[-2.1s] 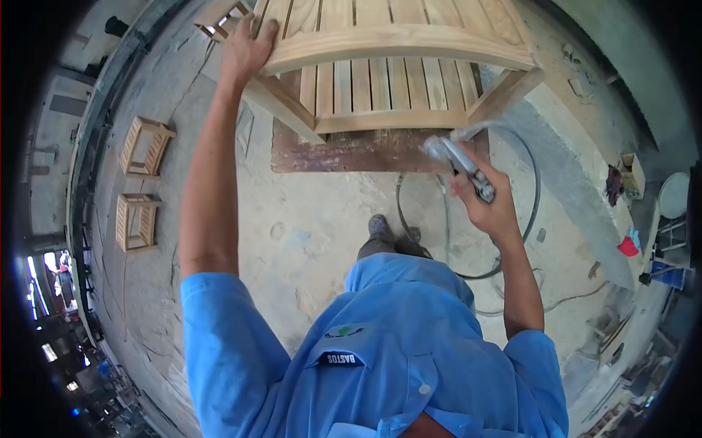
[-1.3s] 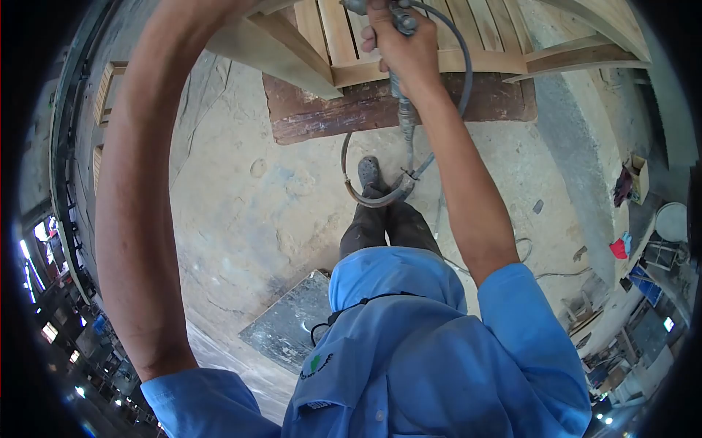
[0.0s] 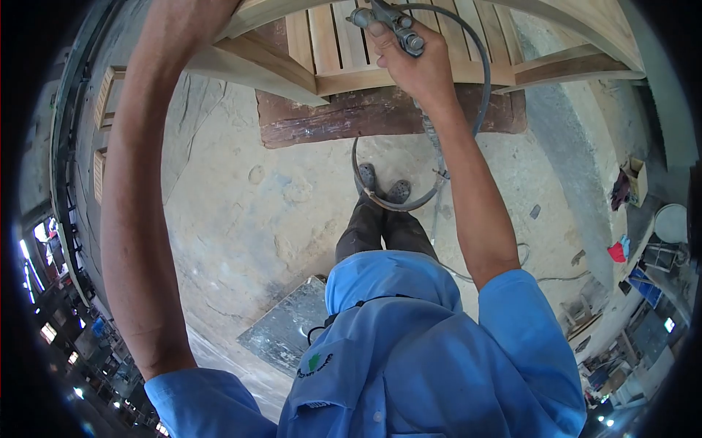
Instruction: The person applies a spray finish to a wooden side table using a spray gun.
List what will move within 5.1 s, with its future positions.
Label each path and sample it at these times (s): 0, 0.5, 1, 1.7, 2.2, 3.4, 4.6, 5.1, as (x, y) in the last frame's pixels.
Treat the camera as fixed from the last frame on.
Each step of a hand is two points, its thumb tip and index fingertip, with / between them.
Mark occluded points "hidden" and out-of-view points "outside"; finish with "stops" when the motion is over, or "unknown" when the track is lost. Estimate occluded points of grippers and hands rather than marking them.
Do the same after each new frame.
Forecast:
slatted wooden side table: (406, 44) (431, 53) (441, 30) (449, 22) (450, 11) (454, 10) (392, 18) (419, 26)
silver spray gun with hose: (389, 24) (424, 131) (475, 63) (506, 103) (519, 122) (543, 98) (490, 21) (537, 50)
right hand: (368, 27)/(375, 35) (407, 144)/(413, 110) (453, 74)/(461, 45) (487, 115)/(490, 81) (502, 136)/(506, 102) (524, 104)/(535, 77) (476, 19)/(484, 5) (511, 42)/(523, 36)

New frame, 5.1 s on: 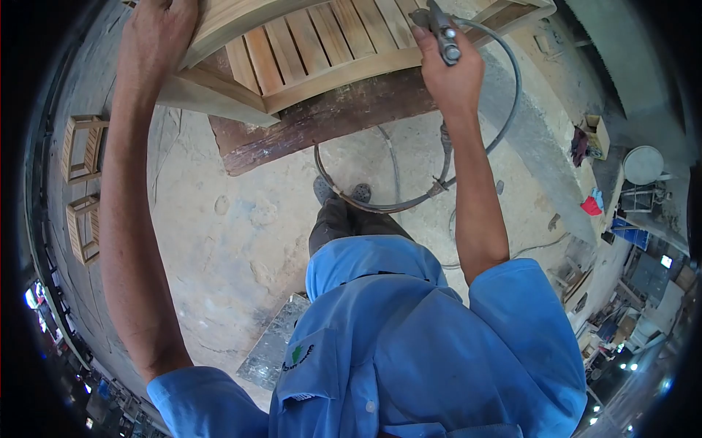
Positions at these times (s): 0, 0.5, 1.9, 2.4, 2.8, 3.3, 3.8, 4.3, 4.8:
slatted wooden side table: (329, 38) (368, 40) (360, 28) (312, 23) (246, 26) outside (258, 7) outside (356, 7)
silver spray gun with hose: (442, 31) (508, 100) (509, 100) (477, 65) (432, 1) (467, 34) (418, 68) (435, 102) (331, 145)
left hand: outside outside outside outside outside outside (259, 8)/outside (252, 10)/outside (245, 24)/outside
right hand: (415, 31)/(429, 23) (489, 111)/(505, 82) (490, 108)/(507, 80) (457, 70)/(474, 50) (411, 6)/outside (436, 35)/(474, 18) (397, 72)/(427, 55) (415, 109)/(433, 86) (316, 164)/(323, 123)

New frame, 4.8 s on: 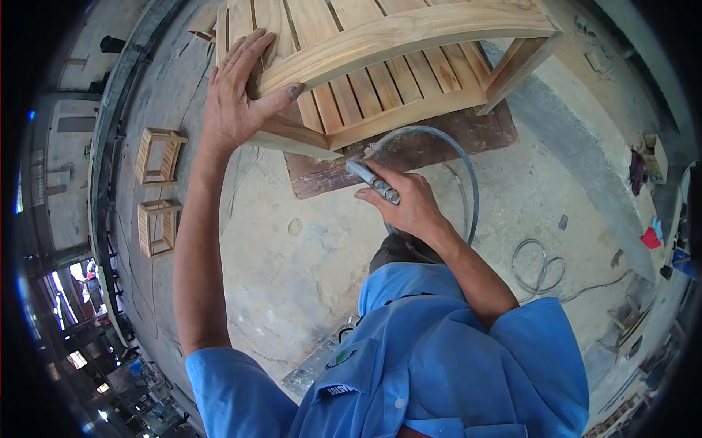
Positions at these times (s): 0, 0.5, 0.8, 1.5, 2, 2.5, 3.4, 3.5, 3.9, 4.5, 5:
slatted wooden side table: (378, 66) (393, 63) (392, 61) (386, 62) (387, 46) (367, 21) outside outside outside stops
silver spray gun with hose: (373, 181) (488, 159) (483, 150) (436, 86) (454, 91) (458, 114) (296, 37) (282, 33) (395, 4) (520, 21) (332, 46)
left hand: (295, 88)/(269, 37) (288, 87)/(269, 32) (292, 85)/(270, 33) (296, 82)/(272, 34) (316, 39)/outside outside (264, 32)/(255, 28) stops
right hand: (359, 196)/(367, 162) (471, 164)/(482, 145) (467, 158)/(477, 138) (419, 91)/(428, 75) (439, 97)/(450, 79) (448, 122)/(460, 100) (286, 57)/(304, 16) (269, 54)/(288, 13) (376, 15)/outside (512, 18)/(523, 14) (318, 67)/(343, 22)

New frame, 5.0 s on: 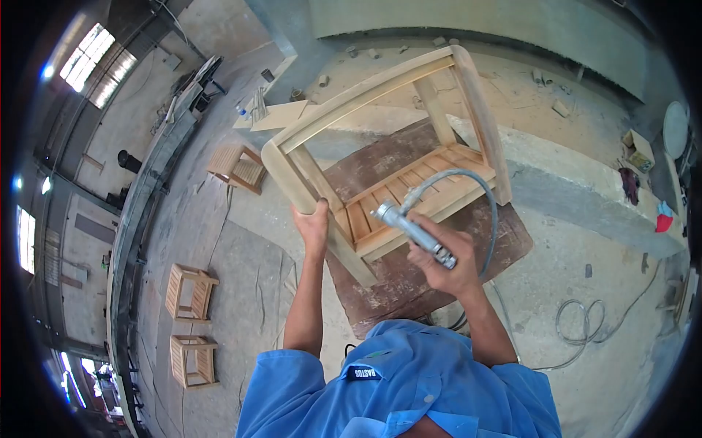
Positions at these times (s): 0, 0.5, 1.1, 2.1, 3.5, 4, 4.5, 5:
slatted wooden side table: (389, 159) (394, 169) (401, 169) (406, 189) (405, 192) (411, 201) (411, 202) (401, 224)
silver spray gun with hose: (415, 233) (460, 258) (452, 327) (473, 336) (431, 297) (415, 324) (460, 347) (450, 383)
square brown turntable platform: (422, 224) (422, 224) (422, 224) (426, 242) (411, 252) (407, 252) (420, 245) (420, 271)
left hand: (322, 200)/(309, 193) (320, 197)/(312, 190) (320, 193)/(314, 187) (327, 206)/(296, 192) (327, 158)/(322, 124) (323, 146)/(320, 116) (310, 162)/(319, 132) (286, 216)/(300, 190)
right hand: (409, 250)/(417, 212) (450, 273)/(461, 243) (445, 340)/(450, 318) (468, 348)/(472, 326) (423, 317)/(424, 280) (408, 340)/(410, 311) (452, 360)/(459, 335) (439, 392)/(455, 375)

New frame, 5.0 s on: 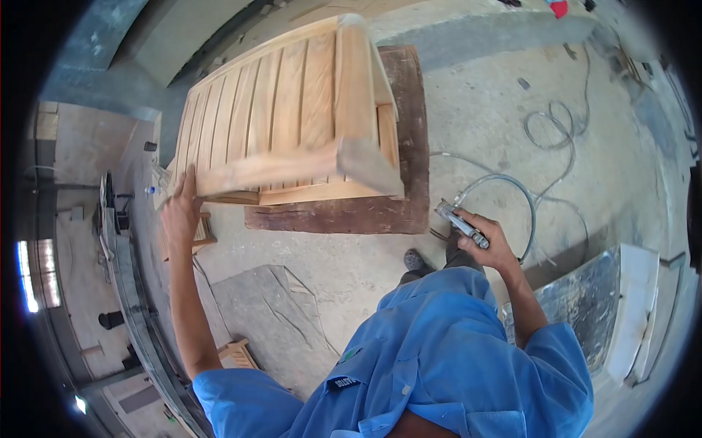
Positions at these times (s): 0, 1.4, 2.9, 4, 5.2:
slatted wooden side table: (291, 126) (282, 158) (250, 196) (244, 181) (203, 115)
silver spray gun with hose: (462, 223) (546, 273) (417, 309) (427, 250) (356, 213)
square brown turntable platform: (356, 164) (373, 163) (343, 204) (329, 176) (341, 147)
left hand: (197, 197)/(190, 165) (267, 255)/(274, 232) (211, 239)/(208, 235) (229, 183)/(207, 141) (149, 75)/(153, 51)
right hand: (459, 241)/(458, 213) (537, 306)/(547, 251) (421, 327)/(405, 299) (422, 263)/(421, 239) (345, 240)/(363, 198)

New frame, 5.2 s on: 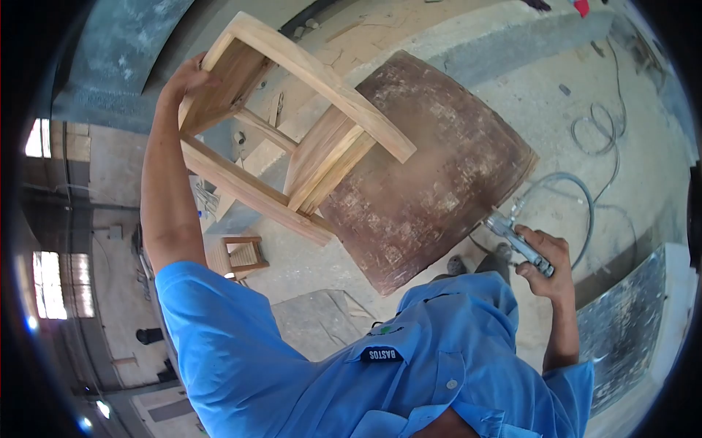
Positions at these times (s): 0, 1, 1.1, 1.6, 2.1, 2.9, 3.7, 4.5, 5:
slatted wooden side table: (285, 131) (272, 88) (271, 88) (268, 86) (269, 90) (266, 86) (267, 84) (268, 87) (271, 90)
silver spray gun with hose: (518, 243) (408, 168) (386, 177) (364, 169) (351, 191) (367, 164) (342, 166) (362, 144) (335, 166)
left hand: (213, 81)/(214, 55) (220, 101)/(210, 109) (221, 95)/(208, 105) (218, 88)/(211, 95) (218, 90)/(211, 98) (219, 91)/(211, 98) (219, 91)/(210, 99) (220, 94)/(209, 103) (220, 95)/(208, 105)
right hand: (512, 271)/(519, 227) (405, 186)/(411, 159) (381, 192)/(389, 166) (357, 184)/(371, 160) (342, 208)/(351, 183) (356, 174)/(367, 156) (334, 170)/(342, 155) (352, 149)/(361, 140) (327, 170)/(334, 160)

